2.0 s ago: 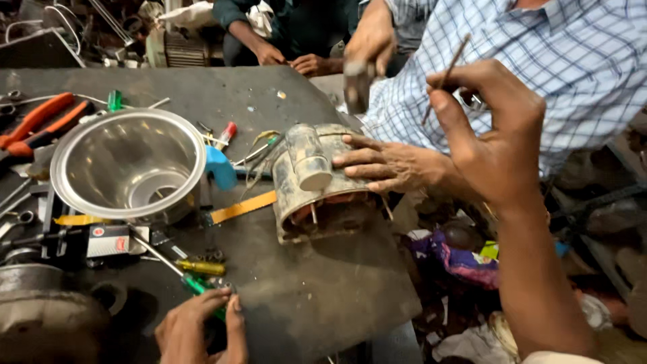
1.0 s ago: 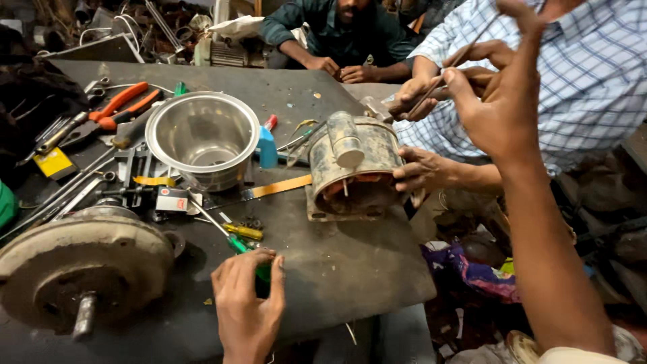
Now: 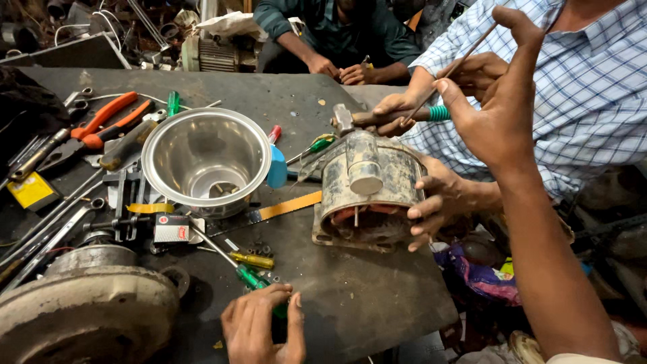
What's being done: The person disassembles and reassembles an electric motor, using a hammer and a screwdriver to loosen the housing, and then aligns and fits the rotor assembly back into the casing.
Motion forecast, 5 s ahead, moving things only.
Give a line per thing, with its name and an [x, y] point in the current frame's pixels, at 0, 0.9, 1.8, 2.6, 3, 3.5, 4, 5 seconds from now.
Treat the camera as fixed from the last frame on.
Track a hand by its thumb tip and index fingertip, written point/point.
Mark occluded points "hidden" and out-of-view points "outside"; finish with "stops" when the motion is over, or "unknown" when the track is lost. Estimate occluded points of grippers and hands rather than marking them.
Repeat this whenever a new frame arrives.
long thin metal rod: [450, 73] [446, 69] [432, 72] hidden hidden hidden hidden hidden
left hand: [291, 299]/[287, 296] [296, 301]/[289, 297] [297, 299]/[288, 294] [293, 288]/[284, 280] [298, 291]/[290, 285] [311, 289]/[298, 282] [303, 303]/[293, 299] [305, 302]/[292, 296]
right hand: [443, 82]/[495, 30] [444, 76]/[493, 31] [436, 75]/[474, 33] [456, 107]/[466, 108] [437, 254]/[440, 244] [422, 296]/[422, 286] [318, 278]/[321, 264] [326, 263]/[330, 255]

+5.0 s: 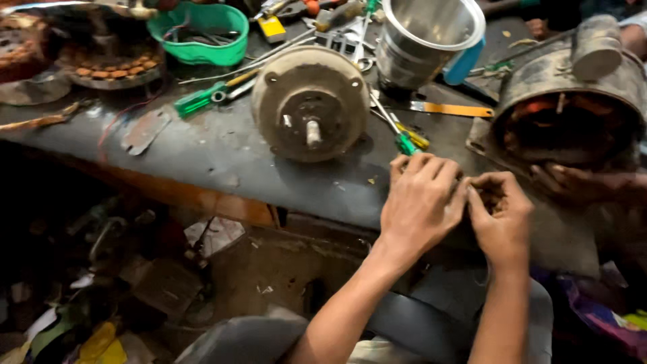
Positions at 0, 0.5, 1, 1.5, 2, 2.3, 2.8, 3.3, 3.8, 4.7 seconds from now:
left hand: [465, 185]/[454, 178] [469, 189]/[459, 179] [482, 201]/[475, 184] [470, 213]/[466, 195] [470, 213]/[464, 202] [470, 211]/[463, 198] [468, 206]/[466, 193] [470, 210]/[462, 202] [472, 209]/[462, 197] [482, 221]/[474, 210]
right hand: [469, 189]/[477, 182] [486, 183]/[491, 181] [468, 173]/[470, 161] [473, 153]/[480, 143] outside/[632, 0] outside outside [564, 341]/[586, 269] outside/[583, 345] [501, 238]/[508, 230]

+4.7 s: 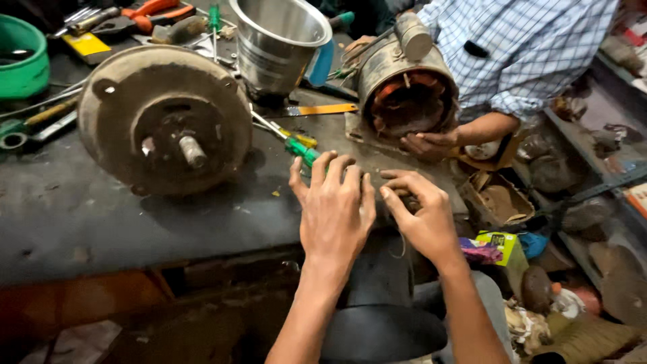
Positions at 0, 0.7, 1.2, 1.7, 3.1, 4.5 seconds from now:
left hand: [367, 181]/[358, 174] [366, 177]/[357, 174] [367, 177]/[359, 176] [358, 184]/[351, 168] [363, 145]/[346, 165] [281, 360]/outside
right hand: [385, 191]/[387, 183] [360, 127]/[368, 121] [360, 122]/[369, 131] [373, 181]/[382, 171] [371, 201]/[376, 187] [347, 155]/[329, 137]

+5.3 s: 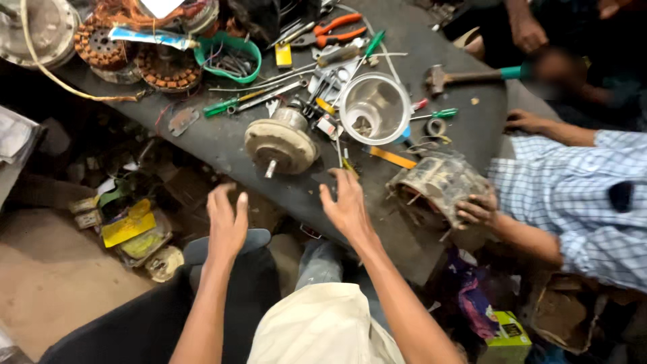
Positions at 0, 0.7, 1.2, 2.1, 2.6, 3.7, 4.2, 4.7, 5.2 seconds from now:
rotor assembly with round beige end cover and shaft: [282, 142] [293, 138] [291, 133] [360, 203] [393, 255] [401, 240] [408, 233] [417, 222] [419, 220]
left hand: [243, 197]/[231, 185] [272, 152]/[268, 120] [266, 148]/[263, 128] [350, 189]/[338, 175] [380, 259]/[380, 226] [374, 232]/[392, 222] [379, 222]/[398, 212] [391, 208]/[412, 200] [397, 204]/[419, 195]
right hand: [324, 186]/[331, 169] [302, 172]/[328, 140] [295, 161]/[316, 140] [376, 222]/[385, 211] [397, 283]/[415, 266] [388, 266]/[414, 263] [398, 257]/[420, 253] [406, 245]/[429, 244] [407, 241]/[431, 240]

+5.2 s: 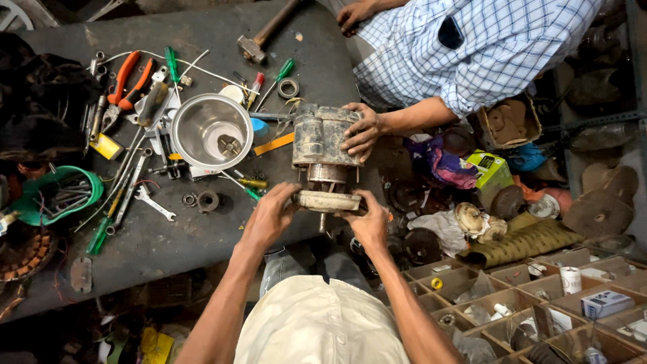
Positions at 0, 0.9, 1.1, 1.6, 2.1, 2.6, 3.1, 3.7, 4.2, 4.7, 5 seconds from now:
left hand: [292, 209]/[300, 186] [297, 202]/[300, 180] [297, 201]/[301, 178] [298, 195]/[300, 173] [296, 197]/[299, 173] [295, 196]/[303, 172] [296, 196]/[304, 171] [294, 201]/[301, 177] [295, 201]/[301, 177] [338, 211]/[300, 176] [362, 198]/[317, 171]
right hand: [337, 213]/[352, 194] [339, 205]/[353, 187] [337, 205]/[352, 186] [336, 204]/[353, 186] [335, 200]/[350, 184] [336, 202]/[351, 185] [334, 202]/[349, 187] [345, 204]/[351, 178] [349, 206]/[348, 181] [358, 175]/[352, 180] [357, 179]/[352, 184]

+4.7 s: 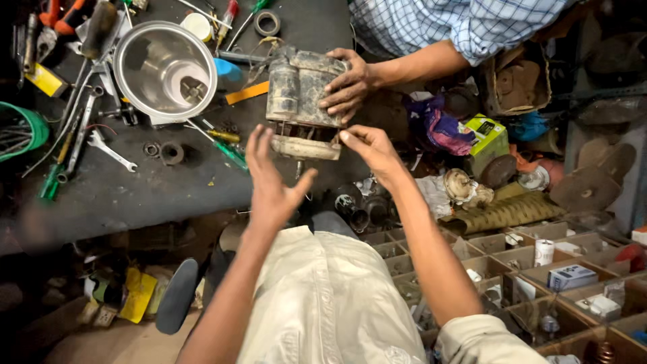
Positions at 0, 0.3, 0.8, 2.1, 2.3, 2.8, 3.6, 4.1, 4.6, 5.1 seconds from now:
rotor assembly with round beige end cover and shaft: [305, 147] [307, 150] [317, 156] hidden hidden hidden [302, 152] [300, 138] stops
left hand: [315, 174]/[271, 131] [345, 162]/[293, 127] [344, 147]/[303, 125] [280, 197]/[261, 202] [282, 194]/[263, 200] [284, 190]/[264, 195] [302, 164]/[262, 124] [275, 145]/[265, 121] [280, 149]/[266, 124] [278, 147]/[270, 126]
right hand: [343, 136]/[336, 141] [341, 140]/[336, 145] [352, 146]/[345, 147] [341, 113]/[342, 109] [338, 107]/[340, 102] [336, 106]/[339, 97] [330, 172]/[343, 143] [323, 149]/[336, 131] [323, 154]/[338, 136] [326, 154]/[340, 136]

